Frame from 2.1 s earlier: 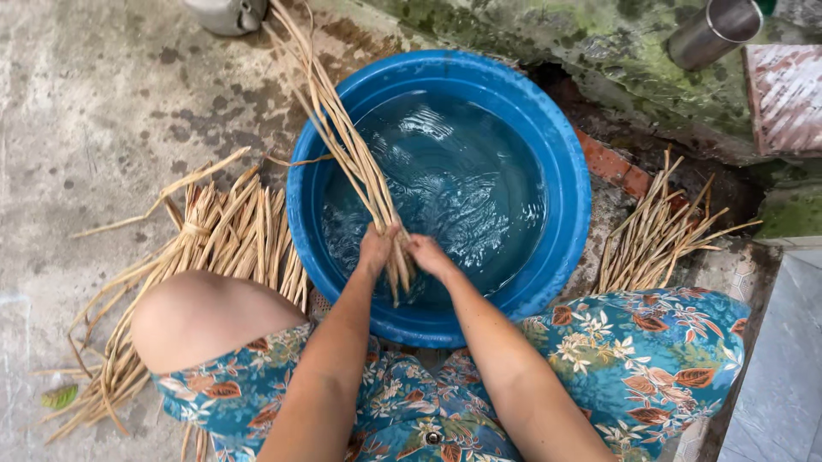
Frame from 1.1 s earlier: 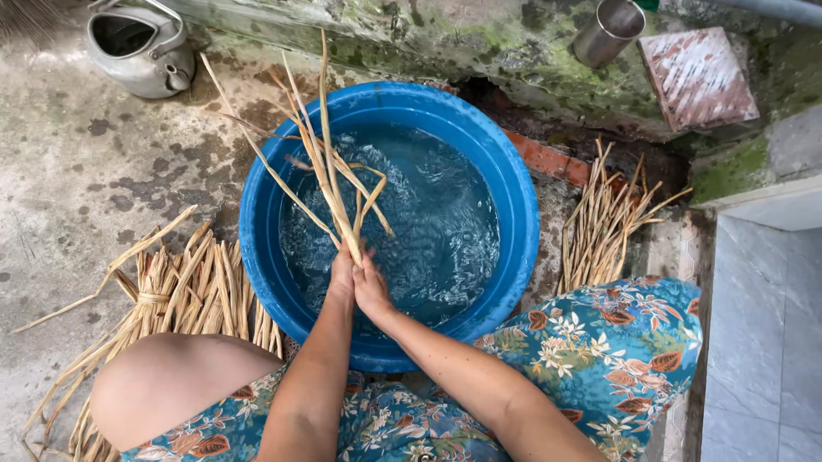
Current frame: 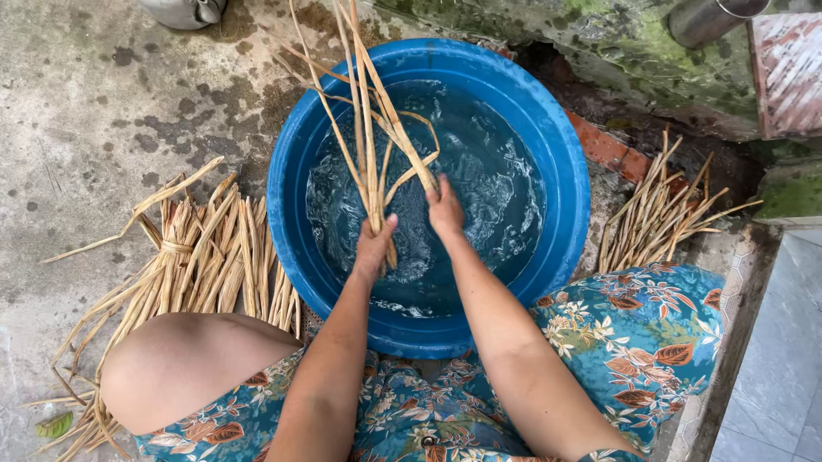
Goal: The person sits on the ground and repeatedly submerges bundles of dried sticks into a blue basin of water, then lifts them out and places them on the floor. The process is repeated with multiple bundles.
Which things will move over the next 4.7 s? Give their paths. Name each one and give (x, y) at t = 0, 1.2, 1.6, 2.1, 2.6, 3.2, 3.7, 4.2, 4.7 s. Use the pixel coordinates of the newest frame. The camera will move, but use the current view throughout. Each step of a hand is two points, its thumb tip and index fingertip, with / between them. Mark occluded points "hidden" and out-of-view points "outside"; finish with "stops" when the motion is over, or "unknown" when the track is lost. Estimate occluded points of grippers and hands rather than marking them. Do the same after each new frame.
small bunch of dried stalks: (372, 144) (355, 157) (354, 155) (345, 159) (354, 166) (414, 205) (381, 200) (392, 198) (405, 205)
left hand: (397, 213)/(387, 216) (360, 200)/(377, 195) (365, 195)/(391, 191) (347, 201)/(374, 200) (369, 210)/(372, 213) (447, 316)/(440, 314) (383, 207)/(406, 200) (388, 206)/(414, 203) (395, 209)/(420, 208)
right hand: (427, 182)/(442, 165) (362, 222)/(380, 198) (375, 222)/(381, 196) (366, 235)/(373, 206) (405, 220)/(410, 206) (413, 249)/(410, 248) (384, 224)/(400, 199) (400, 223)/(401, 199) (407, 226)/(414, 200)

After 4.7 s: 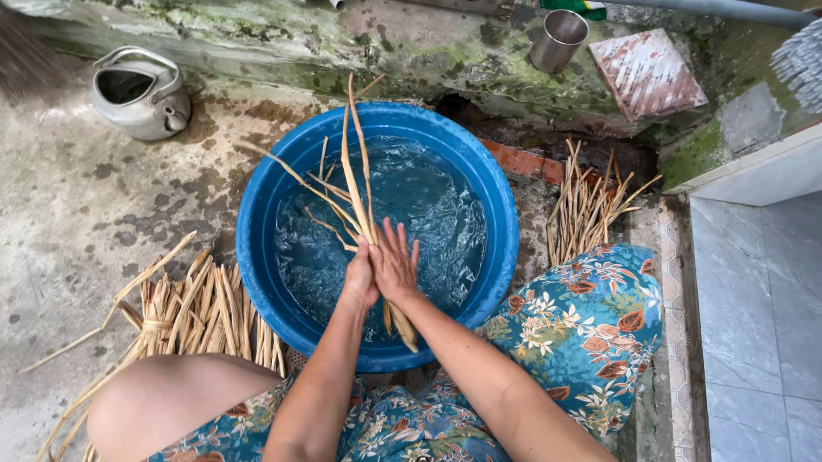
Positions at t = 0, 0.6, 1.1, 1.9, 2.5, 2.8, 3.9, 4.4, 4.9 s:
small bunch of dried stalks: (366, 231) (415, 253) (355, 236) (388, 248) (371, 250) (423, 259) (396, 259) (408, 300) (415, 285)
left hand: (357, 234)/(379, 232) (427, 310)/(413, 291) (340, 226)/(369, 227) (389, 237)/(399, 228) (371, 228)/(383, 230) (430, 268)/(428, 271) (392, 235)/(409, 233) (442, 264)/(444, 288) (442, 261)/(437, 278)
right hand: (371, 247)/(373, 226) (399, 261)/(399, 257) (350, 242)/(361, 234) (394, 231)/(397, 215) (382, 237)/(385, 211) (411, 217)/(408, 219) (396, 219)/(394, 209) (451, 201)/(441, 200) (483, 188)/(469, 198)

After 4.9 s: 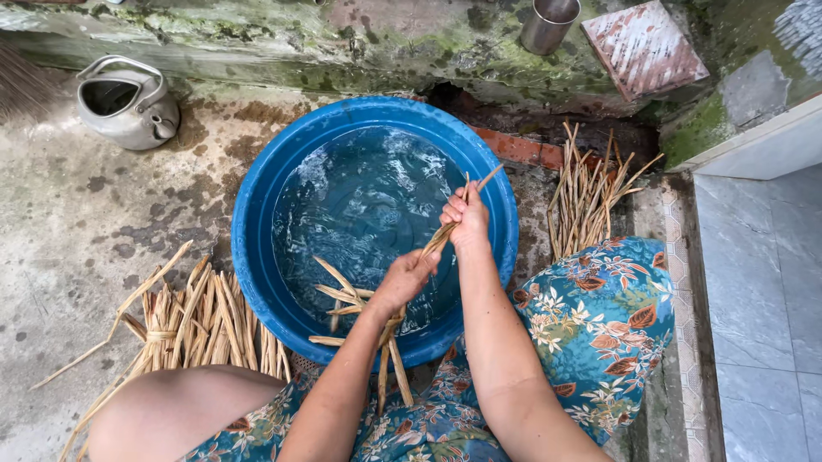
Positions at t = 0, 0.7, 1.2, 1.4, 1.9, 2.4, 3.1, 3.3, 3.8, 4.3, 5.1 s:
small bunch of dried stalks: (408, 280) (369, 203) (365, 217) (366, 215) (347, 216) (374, 211) (354, 211) (365, 202) (357, 205) (360, 205) (352, 221)
left hand: (434, 255)/(431, 272) (348, 228)/(313, 222) (379, 272)/(376, 285) (376, 258)/(390, 265) (350, 245)/(363, 243) (387, 271)/(373, 268) (361, 245)/(387, 252) (382, 240)/(403, 240) (356, 234)/(385, 231) (383, 248)/(382, 255) (356, 230)/(375, 225)
right hand: (473, 177)/(459, 188) (456, 212)/(453, 220) (408, 260)/(408, 261) (364, 267)/(371, 260) (358, 267)/(358, 252) (415, 263)/(410, 246) (370, 265)/(375, 259) (390, 245)/(396, 229) (375, 260)/(380, 237) (398, 250)/(395, 245) (357, 259)/(359, 247)

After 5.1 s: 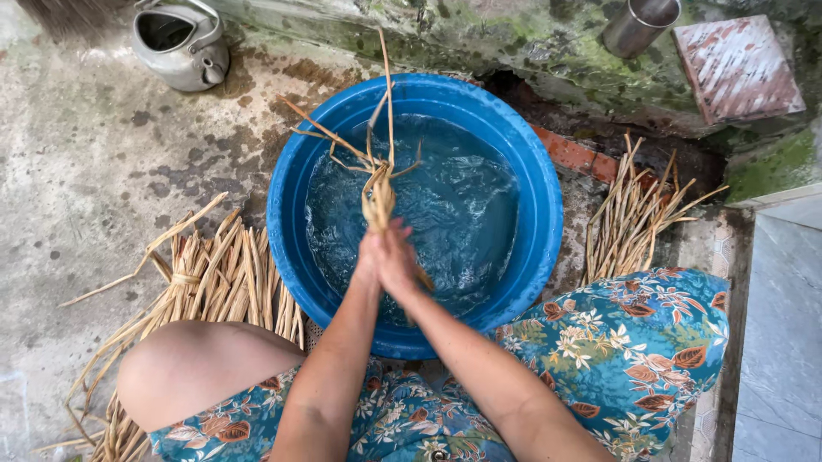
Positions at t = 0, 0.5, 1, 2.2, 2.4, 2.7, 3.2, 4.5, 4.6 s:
small bunch of dried stalks: (379, 199) (376, 200) (394, 204) (401, 223) (410, 225) (411, 230) (414, 248) (404, 273) (399, 272)
left hand: (381, 209)/(400, 207) (373, 215)/(401, 211) (389, 217)/(411, 217) (394, 205)/(421, 202) (395, 211)/(422, 214) (412, 219)/(430, 211) (411, 216)/(423, 218) (413, 225)/(429, 236) (412, 227)/(425, 243)
right hand: (377, 237)/(381, 226) (388, 237)/(387, 218) (400, 229)/(403, 215) (400, 215)/(406, 198) (406, 215)/(420, 198) (415, 221)/(418, 205) (411, 232)/(414, 208) (413, 217)/(415, 209) (410, 221)/(410, 218)

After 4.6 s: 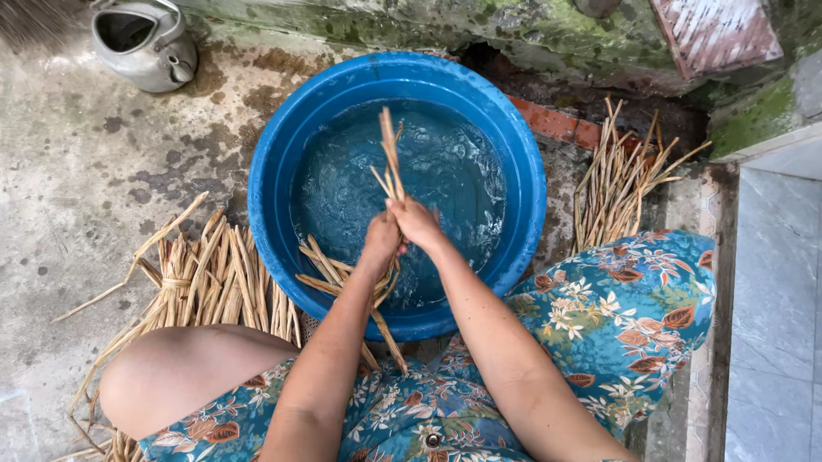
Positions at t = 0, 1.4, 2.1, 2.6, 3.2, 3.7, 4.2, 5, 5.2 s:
small bunch of dried stalks: (385, 257) (414, 186) (420, 196) (420, 188) (411, 179) (412, 165) (432, 155) (451, 172) (389, 128)
left hand: (394, 210)/(409, 226) (407, 246)/(404, 249) (427, 259)/(426, 265) (424, 252)/(429, 261) (402, 271)/(405, 265) (443, 247)/(440, 270) (399, 201)/(402, 211) (415, 209)/(414, 210) (372, 185)/(379, 188)
right hand: (391, 205)/(392, 202) (421, 240)/(419, 231) (427, 253)/(418, 242) (425, 249)/(424, 242) (472, 223)/(472, 222) (419, 194)/(409, 199) (515, 144)/(482, 147) (520, 128)/(502, 125) (487, 137)/(434, 145)

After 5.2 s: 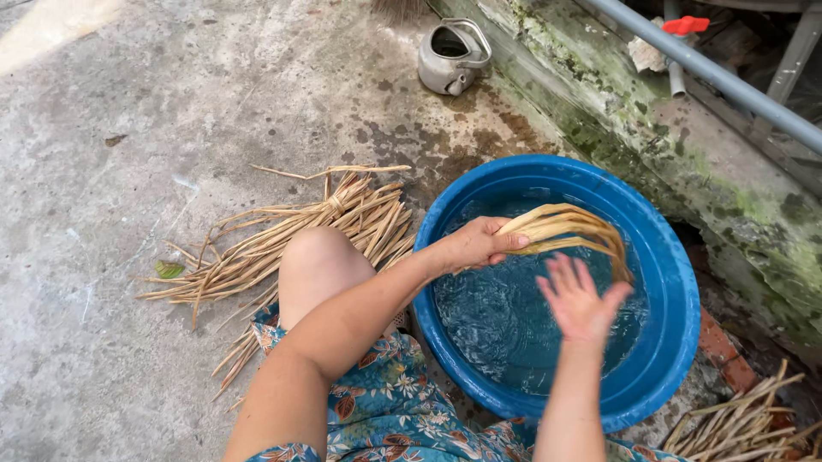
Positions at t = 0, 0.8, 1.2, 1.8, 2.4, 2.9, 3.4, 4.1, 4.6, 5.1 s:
small bunch of dried stalks: (572, 225) (561, 236) (558, 254) (561, 293) (548, 250) (548, 231) (572, 309) (534, 260) (557, 247) (548, 283)
left hand: (526, 250)/(525, 256) (513, 235)/(516, 252) (527, 308)/(522, 304) (518, 272)/(515, 282) (528, 303)/(512, 304) (508, 259)/(508, 261) (529, 333)/(521, 336) (516, 322)/(503, 321) (501, 243)/(499, 259) (521, 353)/(494, 361)
right hand: (630, 290)/(579, 263) (649, 318)/(606, 293) (539, 263)/(532, 255) (668, 341)/(639, 322) (538, 268)/(524, 267) (590, 281)/(547, 267) (596, 284)/(587, 286) (534, 264)/(522, 257) (636, 333)/(601, 300) (550, 280)/(540, 277)

